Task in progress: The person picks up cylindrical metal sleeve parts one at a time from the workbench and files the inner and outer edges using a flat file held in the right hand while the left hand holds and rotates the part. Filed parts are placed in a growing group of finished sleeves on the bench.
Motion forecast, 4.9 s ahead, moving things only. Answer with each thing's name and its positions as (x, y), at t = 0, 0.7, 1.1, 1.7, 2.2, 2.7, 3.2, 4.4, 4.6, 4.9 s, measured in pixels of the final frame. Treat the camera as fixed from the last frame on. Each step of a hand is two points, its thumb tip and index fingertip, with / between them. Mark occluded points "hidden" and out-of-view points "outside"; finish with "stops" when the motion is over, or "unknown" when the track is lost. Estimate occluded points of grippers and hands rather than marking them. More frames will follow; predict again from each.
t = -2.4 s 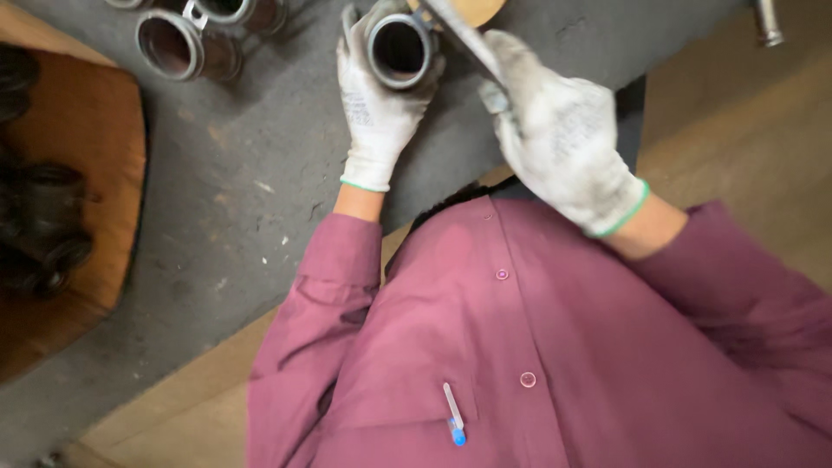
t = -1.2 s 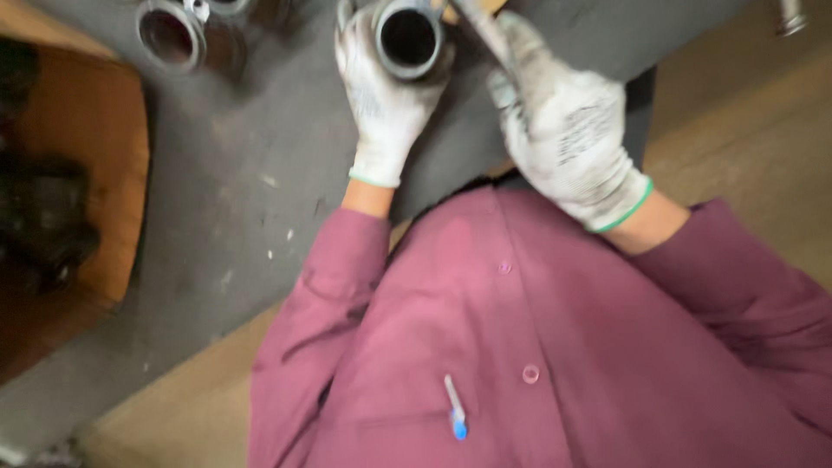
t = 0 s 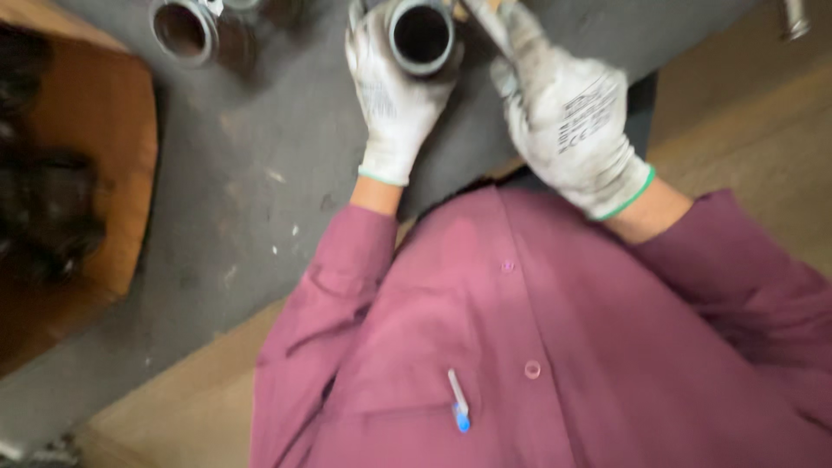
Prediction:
flat metal file: (491, 26) (500, 15) outside outside outside outside outside outside outside outside
metal sleeve with tab: (422, 36) (423, 36) (370, 72) (359, 62) outside stops
metal sleeve with tab: hidden hidden hidden hidden hidden hidden (97, 119) (346, 109) (401, 58) (407, 34)
left hand: (457, 52)/(406, 5) (457, 49)/outside (416, 81)/(373, 26) (402, 72)/(333, 29) (388, 5)/outside unknown
right hand: (506, 75)/(508, 24) (521, 59)/outside outside outside outside outside outside outside (650, 8)/(648, 8) outside

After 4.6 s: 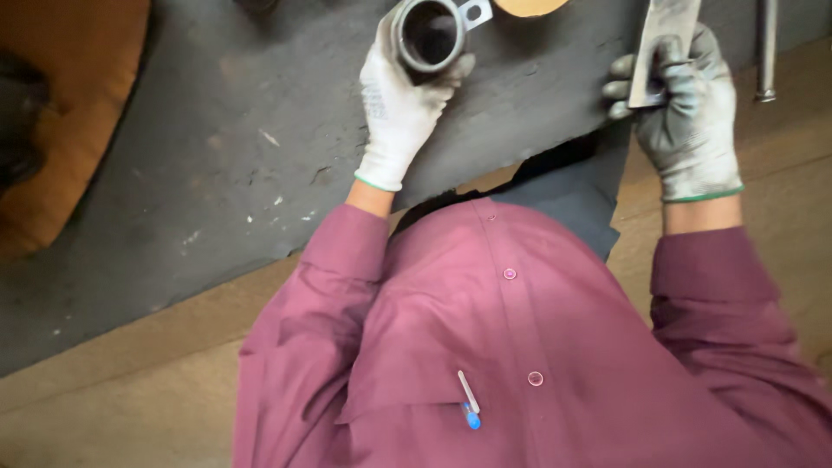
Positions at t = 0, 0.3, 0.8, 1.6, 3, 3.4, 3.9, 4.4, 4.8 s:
flat metal file: (666, 32) (610, 10) (589, 2) (601, 41) (524, 50) (539, 52) (528, 33) (525, 26) (547, 10)
metal sleeve with tab: (429, 36) (445, 12) (467, 28) (467, 34) stops
left hand: (458, 67)/(420, 6) (469, 56)/outside (484, 69)/(460, 19) (489, 55)/outside (487, 56)/(439, 4) (487, 59)/(450, 5) (487, 55)/outside (482, 63)/(450, 0) (487, 60)/(454, 0)
right hand: (666, 44)/(662, 45) (622, 10)/outside (595, 15)/outside (592, 88)/(606, 66) (535, 94)/(551, 44) (550, 86)/(567, 35) (540, 86)/(561, 36) (537, 75)/(557, 31) (558, 60)/(575, 11)

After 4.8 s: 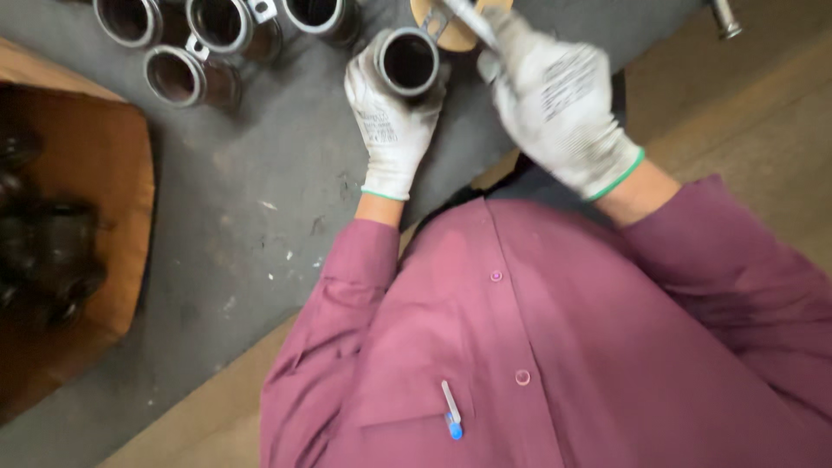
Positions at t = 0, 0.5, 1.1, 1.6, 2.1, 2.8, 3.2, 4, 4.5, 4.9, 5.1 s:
flat metal file: (468, 18) outside outside outside outside outside outside (437, 124) (472, 107) (568, 85) (622, 77)
metal sleeve with tab: (408, 64) (316, 133) (282, 86) (272, 84) stops
metal sleeve with tab: hidden hidden hidden hidden hidden (315, 171) (391, 94) (387, 148) (384, 150) (384, 153) (403, 98)
left hand: (444, 73)/(393, 33) (361, 135)/(296, 114) (336, 85)/(272, 77) (166, 148)/(132, 143) unknown
right hand: (496, 59)/(494, 11) outside outside outside outside outside (608, 20)/(615, 19) (478, 147)/(479, 111) (491, 148)/(481, 117) (559, 126)/(562, 112) (595, 116)/(598, 97)

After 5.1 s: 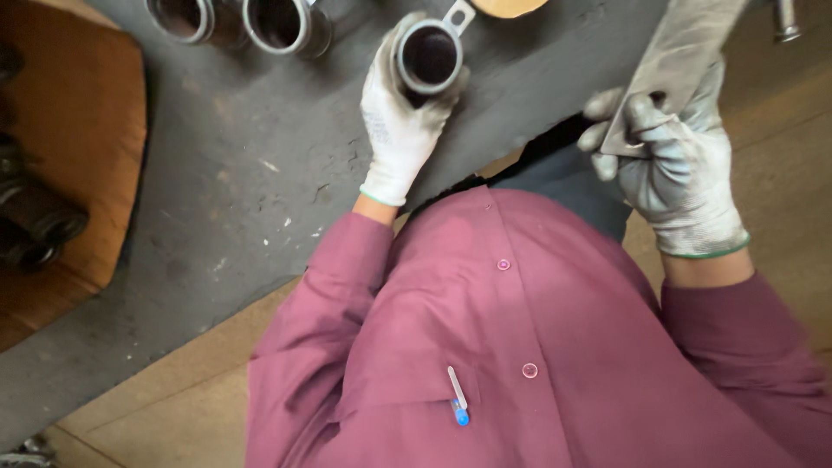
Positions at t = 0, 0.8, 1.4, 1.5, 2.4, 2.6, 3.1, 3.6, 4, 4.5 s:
flat metal file: (676, 58) (537, 33) (513, 18) (519, 32) (517, 33) (506, 34) (510, 40) (511, 39) (512, 35) (524, 20)
metal sleeve with tab: (429, 57) (437, 33) stops
left hand: (459, 77)/(411, 22) (475, 42)/outside (474, 44)/outside (474, 40)/outside (472, 43)/outside (472, 46)/outside (472, 51)/outside (472, 48)/(413, 3) (472, 40)/(415, 1) (471, 45)/outside
right hand: (640, 99)/(644, 79) (557, 81)/(570, 23) (532, 84)/(540, 14) (537, 82)/(547, 14) (535, 81)/(545, 20) (529, 95)/(538, 28) (520, 79)/(533, 17) (523, 71)/(534, 18) (525, 76)/(525, 20) (534, 41)/(531, 3)

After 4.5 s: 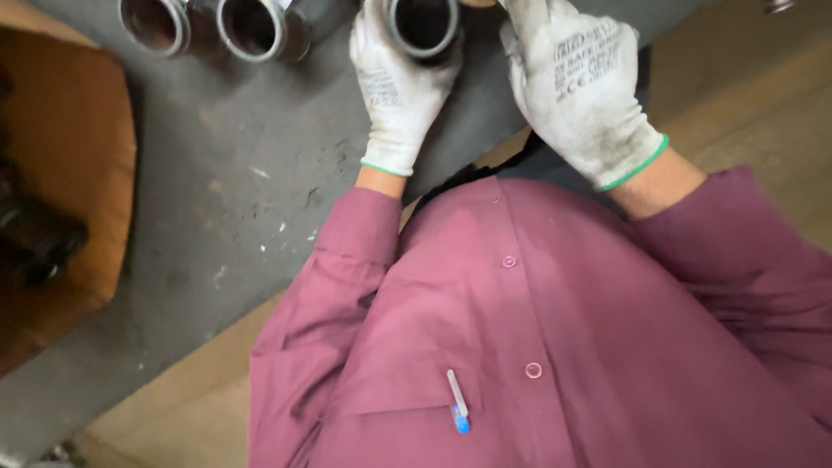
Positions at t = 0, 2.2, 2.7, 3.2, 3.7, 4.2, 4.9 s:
flat metal file: (507, 7) outside outside outside outside outside outside
metal sleeve with tab: hidden hidden hidden hidden (305, 142) (316, 136) (432, 11)
left hand: (458, 35)/outside (285, 48)/(195, 12) unknown
right hand: (520, 28)/outside outside outside outside outside outside (624, 51)/(643, 17)

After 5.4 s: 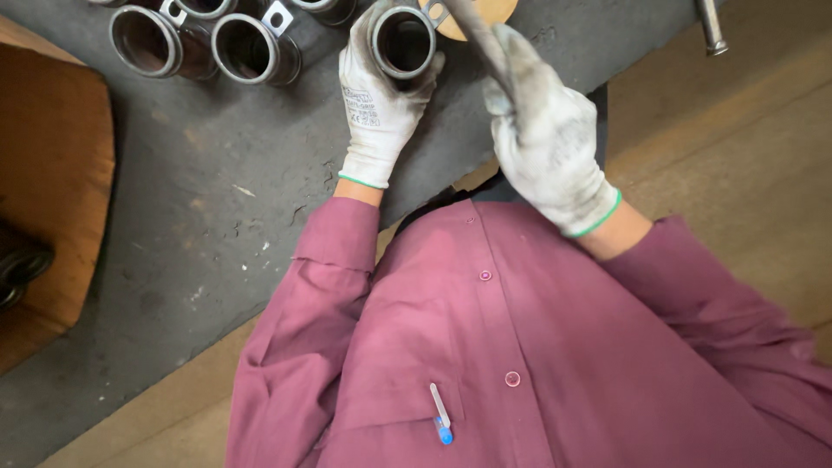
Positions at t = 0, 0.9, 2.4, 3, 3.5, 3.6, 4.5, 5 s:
flat metal file: (478, 36) (470, 49) (480, 46) (470, 27) (484, 41) (467, 32) (460, 29) outside
right hand: (503, 90)/(505, 31) (479, 88)/(488, 38) (485, 65)/(486, 18) (488, 68)/(487, 15) (486, 64)/(486, 13) (487, 61)/(487, 12) (477, 72)/(485, 28) outside

